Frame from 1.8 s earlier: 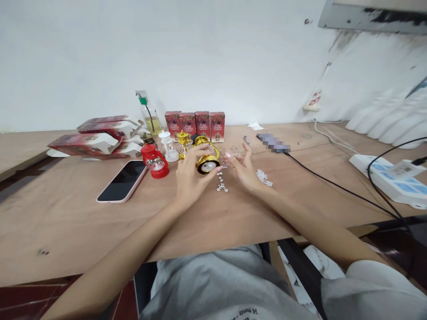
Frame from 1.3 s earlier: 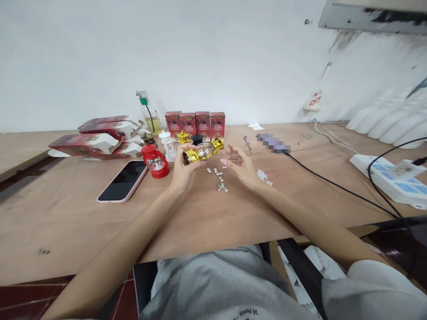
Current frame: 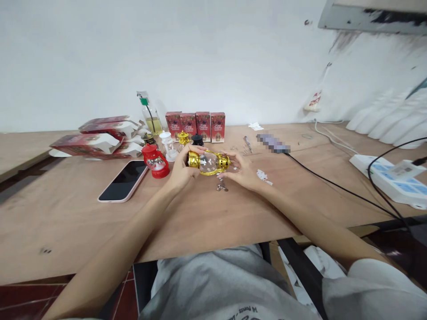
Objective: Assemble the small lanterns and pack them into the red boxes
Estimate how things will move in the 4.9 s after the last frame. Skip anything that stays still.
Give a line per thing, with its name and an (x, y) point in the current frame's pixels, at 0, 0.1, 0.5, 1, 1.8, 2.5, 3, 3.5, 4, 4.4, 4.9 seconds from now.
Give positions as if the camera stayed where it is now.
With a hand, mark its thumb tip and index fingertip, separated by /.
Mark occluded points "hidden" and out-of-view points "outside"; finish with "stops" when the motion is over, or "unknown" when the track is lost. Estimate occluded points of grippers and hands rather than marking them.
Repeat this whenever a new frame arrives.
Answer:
gold lantern: (208, 163) (208, 163) (208, 164) (208, 163) (219, 166) (196, 159) (196, 151) stops
red cardboard box: (86, 144) (86, 144) (86, 144) (86, 144) (86, 144) (86, 144) (86, 144) (82, 125) (78, 109) (204, 150) (194, 154)
left hand: (196, 173)/(200, 157) (195, 173)/(200, 157) (195, 174)/(201, 157) (193, 174)/(195, 159) (217, 179)/(212, 164) (206, 168)/(195, 156) (171, 143)/(144, 118) unknown
right hand: (219, 177)/(221, 154) (219, 178)/(221, 156) (219, 179)/(219, 157) (219, 181)/(219, 162) (235, 159)/(230, 150) (209, 198)/(205, 186) (209, 190)/(207, 169) (210, 181)/(204, 173) (216, 172)/(211, 162) (218, 182)/(224, 161) (223, 175)/(219, 168)

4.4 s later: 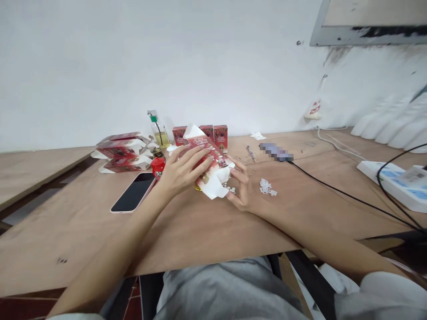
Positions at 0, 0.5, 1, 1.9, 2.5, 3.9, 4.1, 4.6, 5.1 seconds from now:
red cardboard box: (208, 162) (199, 166) (209, 180) (203, 180) (206, 182) (201, 188) stops
left hand: (204, 170)/(212, 164) (216, 189)/(223, 180) (222, 194)/(224, 174) (210, 187)/(218, 172) (218, 193)/(213, 181) (216, 195)/(218, 182) stops
right hand: (222, 192)/(228, 171) (227, 184)/(222, 178) (232, 184)/(225, 181) (228, 183)/(223, 181) (223, 183)/(220, 174) (220, 191)/(224, 182) (219, 192)/(222, 179) (220, 191)/(217, 177) (222, 192)/(215, 178)

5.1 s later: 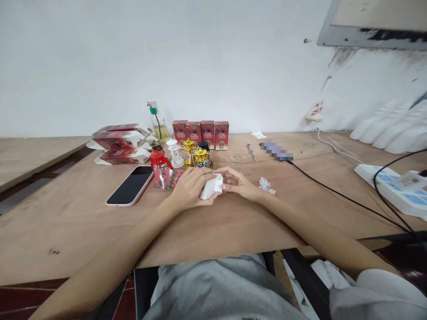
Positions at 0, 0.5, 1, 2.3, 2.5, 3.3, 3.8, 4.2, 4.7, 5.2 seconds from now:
gold lantern: (202, 159) (202, 159) (202, 159) (201, 163) (204, 162) (254, 143) (216, 142) (223, 149) (224, 151) (223, 156)
red cardboard box: (202, 183) (202, 184) (212, 187) (224, 179) (224, 180) (223, 188) stops
left hand: (216, 192)/(217, 178) (215, 193)/(217, 179) (230, 225)/(233, 223) (208, 170)/(201, 161) (211, 167)/(203, 158) (278, 145)/(263, 137) (231, 148)/(223, 135) (235, 159)/(229, 140) (230, 161)/(225, 147) (228, 167)/(224, 149)
right hand: (221, 188)/(215, 174) (217, 188)/(213, 175) (222, 179)/(210, 175) (225, 182)/(219, 169) (225, 183)/(219, 170) (223, 183)/(220, 172) (223, 181)/(220, 170) (223, 183)/(222, 168) (222, 184)/(224, 169) (222, 183)/(234, 162)

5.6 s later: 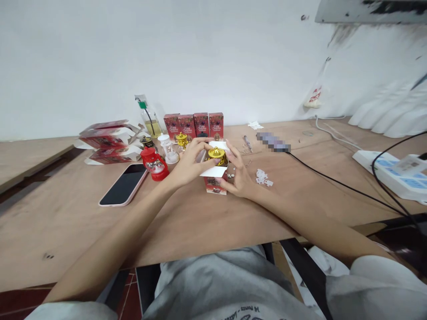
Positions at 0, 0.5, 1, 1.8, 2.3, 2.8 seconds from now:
red cardboard box: (216, 180) (216, 175) (217, 175) (216, 176) (221, 177) (242, 118)
left hand: (219, 161)/(214, 157) (213, 160)/(214, 147) (182, 133)/(187, 133) (226, 161)/(230, 153) (231, 176)/(231, 152) (203, 182)/(205, 171)
right hand: (217, 178)/(224, 152) (217, 179)/(228, 151) (221, 178)/(219, 164) (215, 179)/(230, 151) (218, 180)/(223, 153) (241, 118)/(253, 105)

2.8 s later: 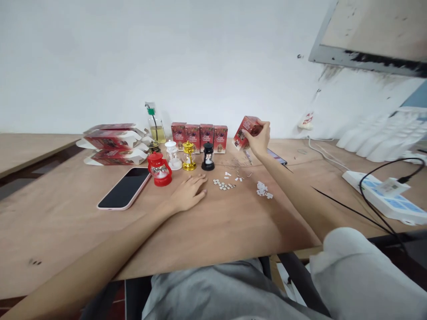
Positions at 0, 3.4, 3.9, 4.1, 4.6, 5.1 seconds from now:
red cardboard box: (247, 132) (235, 141) stops
black lantern: (208, 156) (208, 156) (208, 156) (208, 156) (214, 157) (226, 158)

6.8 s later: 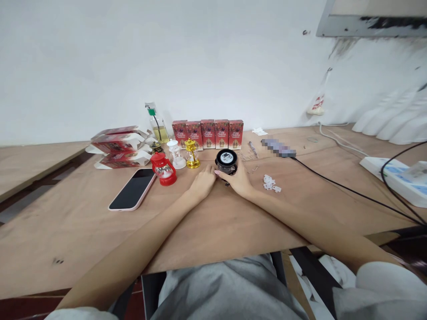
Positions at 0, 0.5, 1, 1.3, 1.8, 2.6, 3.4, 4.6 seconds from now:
black lantern: (226, 162) (223, 165) (219, 170) (218, 172) (218, 173) (238, 154) (232, 157) (221, 172)
left hand: (213, 175)/(215, 177) (212, 161)/(212, 160) (217, 167)/(218, 167) (218, 169)/(216, 169) (216, 169)/(218, 171) (224, 178)/(222, 176) (214, 166)/(214, 168) (219, 169)/(219, 169)
right hand: (216, 171)/(226, 157) (213, 176)/(222, 159) (211, 182)/(217, 165) (211, 184)/(215, 166) (210, 184)/(214, 165) (226, 161)/(239, 145) (221, 168)/(231, 153) (216, 183)/(217, 165)

